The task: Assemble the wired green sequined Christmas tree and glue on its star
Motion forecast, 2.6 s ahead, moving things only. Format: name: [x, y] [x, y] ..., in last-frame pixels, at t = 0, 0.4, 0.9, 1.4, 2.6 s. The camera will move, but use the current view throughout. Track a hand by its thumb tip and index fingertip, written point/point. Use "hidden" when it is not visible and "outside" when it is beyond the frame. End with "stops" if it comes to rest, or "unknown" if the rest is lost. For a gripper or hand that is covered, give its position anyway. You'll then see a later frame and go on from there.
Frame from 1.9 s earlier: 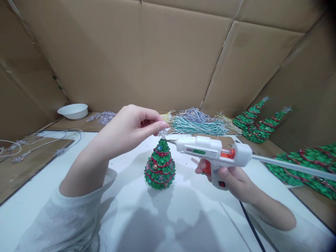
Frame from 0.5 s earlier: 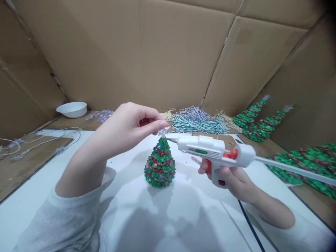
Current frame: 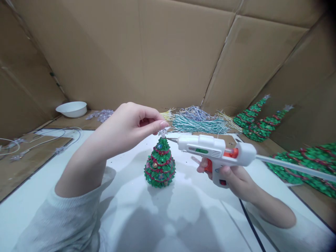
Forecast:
white hot glue gun: [217, 153] [218, 152] [217, 151] [228, 142] [238, 126]
left hand: [167, 125]/[161, 133] [167, 126]/[160, 135] [167, 127]/[161, 134] [166, 128]/[161, 134] [158, 130]/[157, 128]
right hand: [222, 166]/[201, 170] [223, 165]/[200, 159] [221, 164]/[200, 161] [241, 152]/[214, 155] [247, 130]/[222, 133]

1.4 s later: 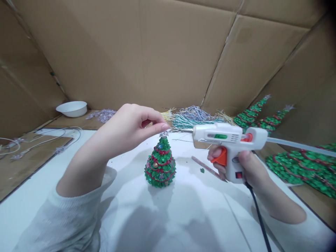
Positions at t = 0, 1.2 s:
white hot glue gun: [230, 141] [240, 126]
left hand: [167, 127]/[162, 134] [159, 129]/[158, 128]
right hand: [243, 152]/[215, 155] [248, 130]/[223, 133]

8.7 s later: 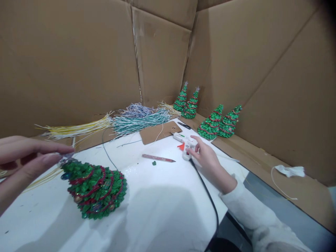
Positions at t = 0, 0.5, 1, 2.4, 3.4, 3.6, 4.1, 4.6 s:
white hot glue gun: [187, 143] [181, 141] stops
small translucent star topper: hidden [65, 157] hidden [55, 169] [60, 164] [57, 165] [59, 164] [61, 163]
right hand: [188, 148]/[190, 138] [157, 157]/[153, 150] [93, 190]/[89, 168] [88, 203]/[79, 183] [93, 208]/[80, 173] [105, 181]/[96, 159] [56, 198]/[60, 166] [73, 201]/[64, 179]

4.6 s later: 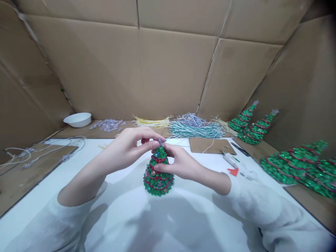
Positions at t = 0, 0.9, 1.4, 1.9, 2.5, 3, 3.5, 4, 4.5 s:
left hand: [160, 143]/[165, 142] [162, 144]/[165, 142] [162, 140]/[160, 146] [163, 140]/[162, 145] [158, 143]/[155, 143] [161, 140]/[156, 141] [161, 140]/[159, 143] stops
right hand: [154, 168]/[151, 152] [154, 168]/[152, 156] [153, 167]/[155, 159] [154, 166]/[154, 157] [149, 168]/[149, 147] [150, 168]/[152, 153] [167, 168]/[166, 150] [239, 171]/[253, 187] [233, 172]/[241, 181]

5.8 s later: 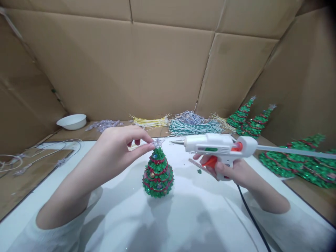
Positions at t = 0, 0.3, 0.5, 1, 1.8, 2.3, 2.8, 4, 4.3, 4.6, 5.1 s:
white hot glue gun: [219, 148] [212, 154] [208, 155] [207, 155] [208, 155] [209, 154] [208, 154] [207, 151] [228, 138] [231, 130] [189, 117]
left hand: [154, 147]/[152, 148] [155, 144]/[154, 144] [155, 144]/[153, 144] [154, 144]/[153, 145] [153, 143]/[153, 144] [153, 141]/[153, 142] [152, 140]/[151, 141] [154, 140]/[152, 141] [153, 141]/[151, 143] [153, 143]/[152, 144] [153, 145]/[152, 145]
right hand: [211, 164]/[201, 163] [202, 170]/[193, 166] [198, 170]/[191, 169] [197, 169]/[195, 173] [198, 169]/[199, 175] [198, 168]/[199, 174] [198, 167]/[198, 172] [197, 164]/[192, 162] [214, 149]/[207, 152] [217, 140]/[208, 142] [168, 136]/[171, 130]

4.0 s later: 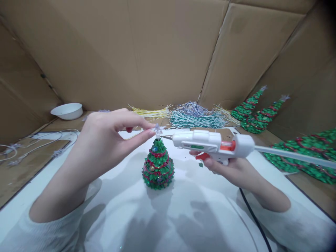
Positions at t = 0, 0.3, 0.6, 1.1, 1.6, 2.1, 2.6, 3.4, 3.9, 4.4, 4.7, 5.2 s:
white hot glue gun: [214, 145] [240, 131] [245, 121] [195, 105] [184, 107] [181, 109] [181, 112] [180, 127] stops
small translucent star topper: [158, 130] [158, 132] [158, 133] [158, 134] [159, 134] [160, 134] [160, 135] [160, 135] stops
left hand: [153, 132]/[151, 133] [152, 133]/[150, 135] [152, 135]/[152, 137] [153, 137]/[152, 138] [154, 137]/[153, 139] [155, 137]/[150, 142] [156, 137]/[153, 139] [157, 136]/[162, 134] [158, 136]/[163, 134] [161, 133]/[163, 137] [158, 135]/[161, 139] [156, 139]/[160, 139]
right hand: [201, 159]/[195, 156] [221, 143]/[213, 146] [226, 134]/[214, 135] [169, 128]/[173, 121] [161, 127]/[166, 121] [161, 130]/[165, 126] [159, 131]/[164, 124] [156, 153]/[164, 138] stops

